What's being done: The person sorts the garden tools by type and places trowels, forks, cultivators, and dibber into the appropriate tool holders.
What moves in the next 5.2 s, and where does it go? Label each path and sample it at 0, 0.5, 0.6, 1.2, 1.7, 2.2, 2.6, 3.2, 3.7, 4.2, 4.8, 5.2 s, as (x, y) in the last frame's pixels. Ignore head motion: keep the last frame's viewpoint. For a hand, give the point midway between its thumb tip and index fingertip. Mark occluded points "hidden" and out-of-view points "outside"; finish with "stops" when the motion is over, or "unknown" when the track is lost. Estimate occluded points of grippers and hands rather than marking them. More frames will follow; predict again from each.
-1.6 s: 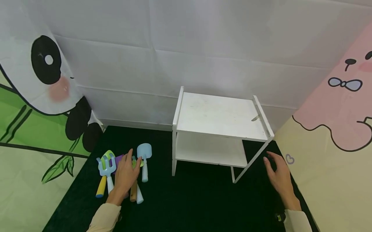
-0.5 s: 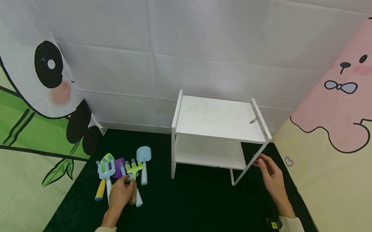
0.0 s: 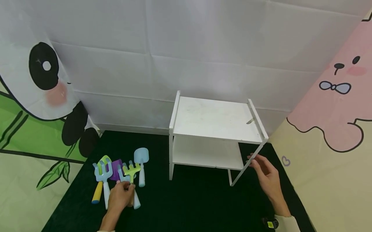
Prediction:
green hand rake with wooden handle: (132, 182) (133, 183) (133, 183) (137, 185) (140, 185) (143, 187) (147, 187) (154, 188) (163, 190) (174, 190) (182, 185) (186, 179)
left hand: (128, 183) (129, 184) (129, 184) (132, 186) (136, 185) (140, 184) (144, 187) (151, 187) (158, 190) (170, 191) (179, 186) (183, 179)

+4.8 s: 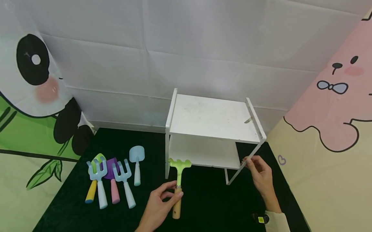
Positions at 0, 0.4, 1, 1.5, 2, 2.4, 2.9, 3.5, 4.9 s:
green hand rake with wooden handle: (178, 187) (183, 180) (190, 169) (197, 162) (203, 156) (208, 153) (215, 150) (220, 148) (226, 150)
left hand: (176, 186) (180, 179) (187, 169) (193, 162) (200, 156) (205, 152) (212, 150) (217, 148) (222, 146)

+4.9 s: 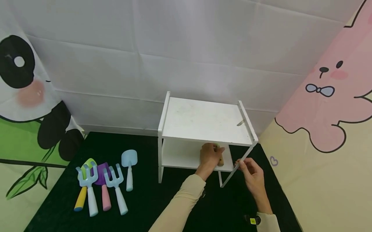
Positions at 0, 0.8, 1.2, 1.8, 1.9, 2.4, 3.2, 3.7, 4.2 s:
left hand: (215, 148) (210, 149) (207, 151) (201, 157) (200, 158) (192, 166) (178, 175) (167, 180) (154, 183)

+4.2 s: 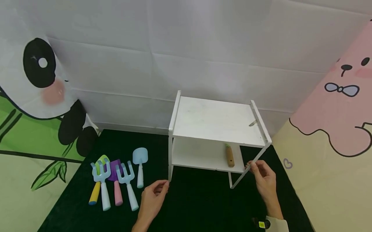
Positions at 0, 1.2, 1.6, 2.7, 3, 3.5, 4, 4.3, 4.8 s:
light blue garden fork: (129, 186) (129, 186) (129, 186) (132, 188) (132, 188) (133, 187) (135, 187) (136, 187) (142, 189)
left hand: (164, 182) (130, 188) (126, 190) (130, 196) (130, 196) (131, 194) (134, 195) (135, 196) (141, 197)

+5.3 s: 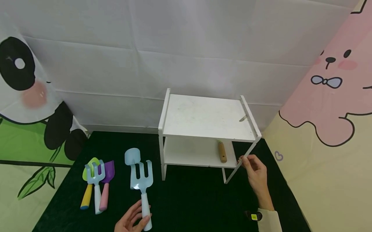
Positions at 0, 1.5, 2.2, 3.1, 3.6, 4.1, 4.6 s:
light blue garden fork: (144, 195) (174, 190) (181, 181) (189, 169) (192, 163) (194, 158) (195, 152)
left hand: (142, 203) (170, 201) (177, 191) (185, 179) (188, 172) (191, 165) (192, 159)

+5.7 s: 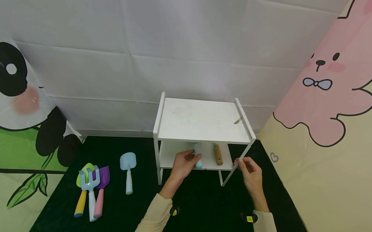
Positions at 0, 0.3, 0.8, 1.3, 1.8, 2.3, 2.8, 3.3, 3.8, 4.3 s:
left hand: (193, 153) (194, 151) (193, 151) (192, 151) (188, 155) (182, 160) (174, 167) (165, 173) (155, 179) (147, 182)

